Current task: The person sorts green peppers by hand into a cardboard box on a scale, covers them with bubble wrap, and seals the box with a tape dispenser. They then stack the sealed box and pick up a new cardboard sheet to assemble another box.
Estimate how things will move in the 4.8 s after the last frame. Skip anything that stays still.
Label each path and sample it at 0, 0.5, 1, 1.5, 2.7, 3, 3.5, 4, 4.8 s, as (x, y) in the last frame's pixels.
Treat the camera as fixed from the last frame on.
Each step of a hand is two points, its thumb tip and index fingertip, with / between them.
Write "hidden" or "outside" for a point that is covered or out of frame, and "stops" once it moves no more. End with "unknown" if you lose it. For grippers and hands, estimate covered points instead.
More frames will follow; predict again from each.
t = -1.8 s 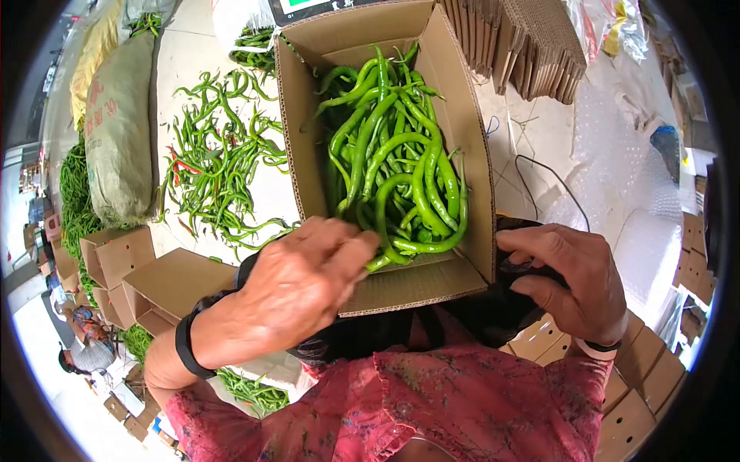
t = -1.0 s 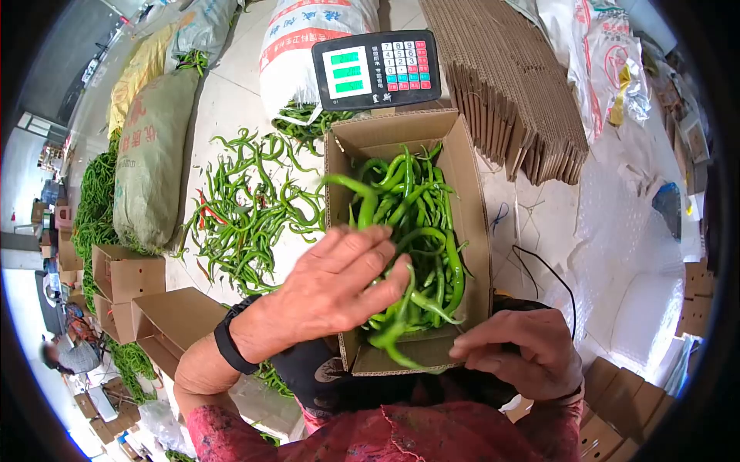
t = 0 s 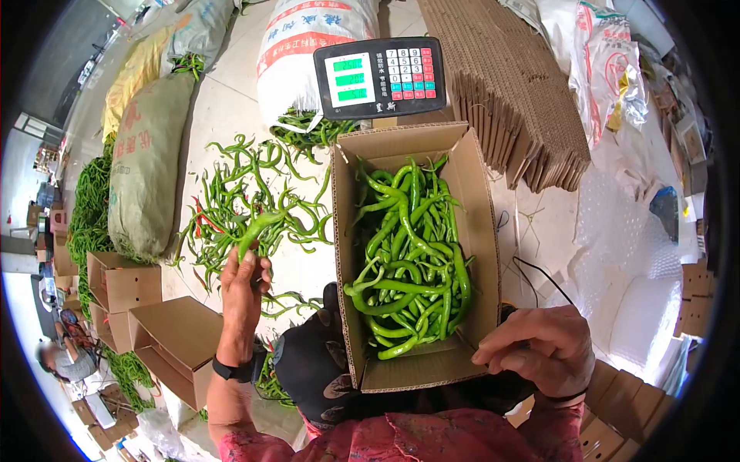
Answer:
long green pepper: (257, 229) (295, 266) (302, 267) (281, 270) (224, 241) (293, 217) (428, 212) stops
hooked green pepper: (379, 307) (379, 307) (380, 306) (414, 202) (381, 235) (379, 256) (379, 256) (379, 256) hidden
left hand: (250, 253)/(258, 244) (283, 281)/(288, 282) (289, 285)/(292, 284) (266, 292)/(270, 287) (217, 287)/(225, 267) (281, 280)/(288, 235) (407, 284)/(423, 265) (374, 332)/(381, 321) (434, 261)/(451, 240)
right hand: (497, 362)/(485, 345) (487, 333)/(479, 316) (419, 275)/(413, 260) (436, 242)/(451, 230) (411, 219)/(404, 203) (431, 310)/(421, 303) (454, 340)/(434, 330) (455, 353)/(445, 341) (483, 276)/(480, 260)

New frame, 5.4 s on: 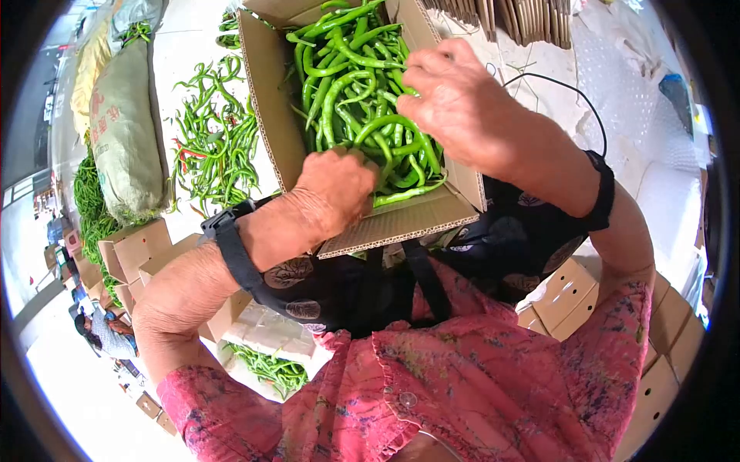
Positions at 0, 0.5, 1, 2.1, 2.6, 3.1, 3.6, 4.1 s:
open cardboard box of green peppers: (361, 110) (361, 110) (361, 110) (362, 96) (358, 100) (362, 103) (356, 103) (353, 93)
curved green pepper: (372, 173) (384, 208) (347, 191) hidden hidden hidden hidden hidden
curled green pepper: (347, 79) (347, 79) (347, 79) (347, 79) (347, 79) (363, 40) (402, 26) hidden
left hand: (365, 202)/(354, 178) (376, 161)/(359, 167) (297, 123)/(258, 71) (264, 125)/(271, 120) (271, 122)/(266, 110) (341, 67)/(326, 61) (401, 30)/(384, 15) (405, 53)/(404, 37)
right hand: (429, 121)/(415, 107) (432, 163)/(405, 143) (436, 181)/(419, 159) (467, 47)/(467, 45) (441, 60)/(458, 55) (443, 61)/(461, 59) (433, 61)/(455, 61) (436, 65)/(453, 60)

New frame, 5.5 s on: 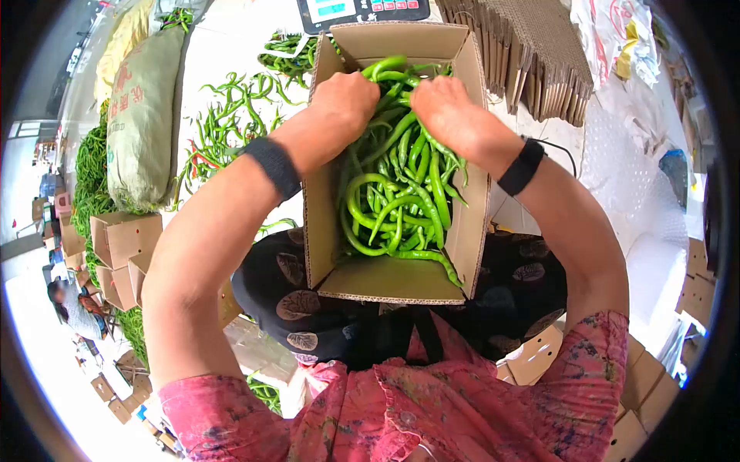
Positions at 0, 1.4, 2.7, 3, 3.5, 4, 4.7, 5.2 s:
open cardboard box of green peppers: (397, 164) (406, 186) (402, 166) stops
slender green pepper: hidden hidden (362, 166) (362, 166) (352, 150) (335, 126) hidden hidden
left hand: (356, 103)/(351, 91) (293, 196)/(311, 174) (371, 248)/(392, 230) (364, 243)/(370, 230) (367, 179)/(364, 164) (337, 101)/(355, 74) (404, 72)/(411, 55) (348, 164)/(366, 140)
right hand: (435, 113)/(429, 105) (474, 312)/(471, 306) (439, 244)/(435, 237) (440, 275)/(433, 262) (441, 212)/(434, 200) (422, 154)/(413, 139) (455, 143)/(451, 138) (426, 75)/(414, 72)

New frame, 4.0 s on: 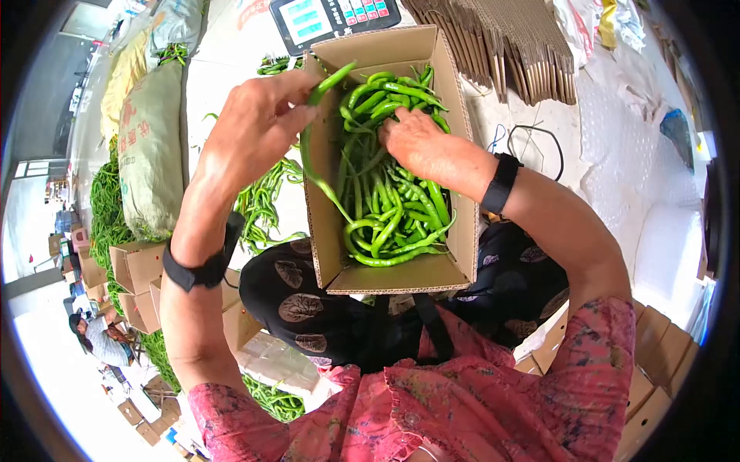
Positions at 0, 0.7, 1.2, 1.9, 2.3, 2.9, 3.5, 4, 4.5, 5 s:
bubble wrap sheet: hidden hidden hidden hidden hidden hidden (558, 288) (548, 283) (614, 311) (530, 351)
left hand: (310, 112)/(323, 87) (380, 77)/(384, 60) (334, 167)/(346, 143) (339, 176)/(351, 159) (295, 151)/(298, 133) (356, 232)/(355, 234) (392, 267)/(410, 244) (464, 342)/(485, 325) (571, 335)/(569, 310) (487, 331)/(488, 279)
right hand: (406, 151)/(398, 138) (432, 134)/(430, 130) (401, 77)/(390, 76) (386, 88)/(382, 87) (370, 142)/(355, 128) (399, 149)/(384, 135) (540, 289)/(539, 284) (506, 301)/(515, 289) (556, 362)/(575, 340) (518, 376)/(537, 334)

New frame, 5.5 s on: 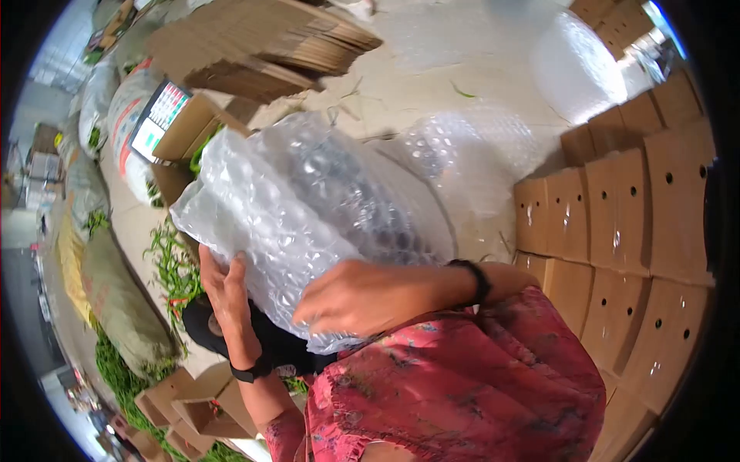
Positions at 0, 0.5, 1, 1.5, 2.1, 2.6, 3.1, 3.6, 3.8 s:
bubble wrap sheet: (306, 225) (242, 251) (222, 267) (215, 262) (199, 306) (217, 289) (227, 284) (206, 290) (148, 335)
left hand: (241, 256)/(212, 227) (174, 266)/(164, 246) (159, 259)/(149, 235) (207, 290)/(148, 272) (159, 337)/(142, 307) (136, 347)/(124, 334) (256, 343)/(244, 320) (221, 338)/(214, 334) (106, 359)/(95, 346)
right hand: (320, 311)/(301, 297) (241, 179)/(212, 135) (201, 228)/(169, 204) (197, 240)/(176, 221) (187, 253)/(182, 228) (181, 217)/(181, 203) (195, 256)/(155, 231) (283, 288)/(255, 290) (449, 108)/(428, 99)

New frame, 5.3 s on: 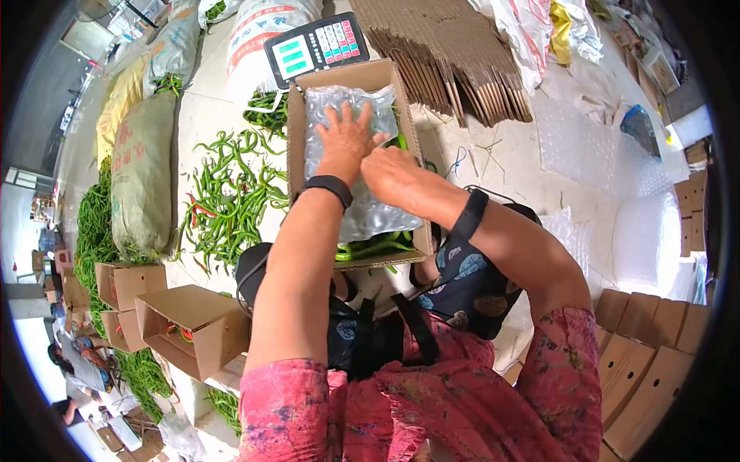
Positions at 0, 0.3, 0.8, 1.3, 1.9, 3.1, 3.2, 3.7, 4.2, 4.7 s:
open cardboard box of green peppers: (358, 165) (358, 165) (358, 165) (358, 165) (358, 165) (358, 165) (358, 165) (354, 168) (366, 174) (369, 179)
bubble wrap sheet: (361, 167) (362, 172) (366, 173) (361, 180) (365, 173) (363, 172) (364, 169) (362, 173) (368, 186) (361, 194)
left hand: (383, 132)/(365, 102) (386, 131)/(367, 112) (351, 116)/(340, 91) (345, 137)/(346, 106) (379, 141)/(353, 117) (336, 130)/(337, 107) (345, 133)/(341, 111) (323, 99)/(319, 86) (343, 129)/(342, 119) (365, 152)/(348, 123)
right hand: (381, 175)/(381, 174) (397, 192)/(396, 193) (402, 175)/(399, 179) (391, 187)/(390, 179) (387, 226)/(389, 197) (384, 187)/(388, 178) (387, 186)/(389, 178) (346, 179)/(351, 116) (358, 185)/(366, 138) (399, 280)/(392, 219)

